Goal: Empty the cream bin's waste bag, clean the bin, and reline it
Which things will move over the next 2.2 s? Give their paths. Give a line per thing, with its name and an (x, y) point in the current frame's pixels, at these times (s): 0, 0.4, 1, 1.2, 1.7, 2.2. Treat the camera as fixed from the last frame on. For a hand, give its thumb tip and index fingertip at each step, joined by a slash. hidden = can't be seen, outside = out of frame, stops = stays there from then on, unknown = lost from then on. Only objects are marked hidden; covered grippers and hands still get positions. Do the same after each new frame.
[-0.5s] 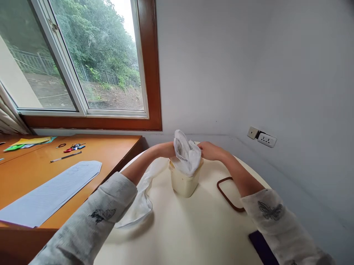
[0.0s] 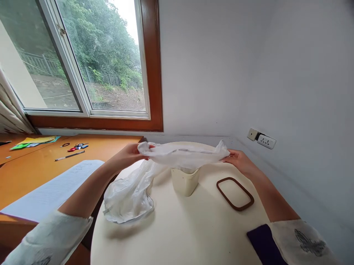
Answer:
white plastic bin liner: (184, 156) (187, 189) (188, 184) (189, 184) (185, 179) (185, 175)
left hand: (154, 156)/(158, 149) (136, 206)/(147, 194) (180, 193)/(176, 166) (174, 181)/(174, 176) (167, 155)/(166, 159) (169, 166)/(167, 160)
right hand: (222, 159)/(218, 155) (227, 178)/(223, 179) (201, 194)/(201, 162) (208, 174)/(206, 167) (211, 157)/(210, 159) (211, 163)/(209, 158)

